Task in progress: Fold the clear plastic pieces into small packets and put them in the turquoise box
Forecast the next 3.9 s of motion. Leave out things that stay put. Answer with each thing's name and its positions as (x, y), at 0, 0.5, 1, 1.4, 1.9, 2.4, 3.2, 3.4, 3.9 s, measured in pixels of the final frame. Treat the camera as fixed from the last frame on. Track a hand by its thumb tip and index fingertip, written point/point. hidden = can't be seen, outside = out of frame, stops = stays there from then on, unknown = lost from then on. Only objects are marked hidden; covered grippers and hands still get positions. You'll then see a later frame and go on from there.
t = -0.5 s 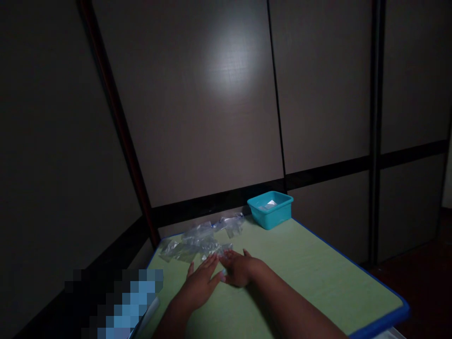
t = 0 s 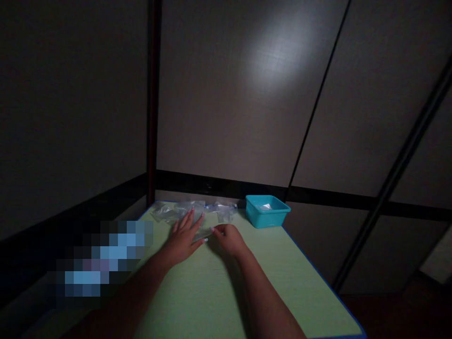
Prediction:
clear plastic bag: (205, 232) (207, 240) (196, 235) (207, 236) (203, 245) (206, 251) (210, 238) (209, 245) (199, 252)
left hand: (204, 242)/(205, 220) (202, 226)/(201, 233) (194, 220)/(194, 228) (197, 224)/(198, 227) (200, 227)/(199, 236) (205, 237)/(208, 234) (197, 222)/(197, 235) (198, 223)/(202, 224) (198, 224)/(194, 231)
right hand: (214, 233)/(212, 239) (213, 232)/(216, 233) (218, 226)/(223, 235) (220, 224)/(227, 235) (207, 238)/(207, 224) (209, 231)/(202, 235) (228, 216)/(220, 211) (216, 223)/(206, 220) (199, 246)/(203, 228)

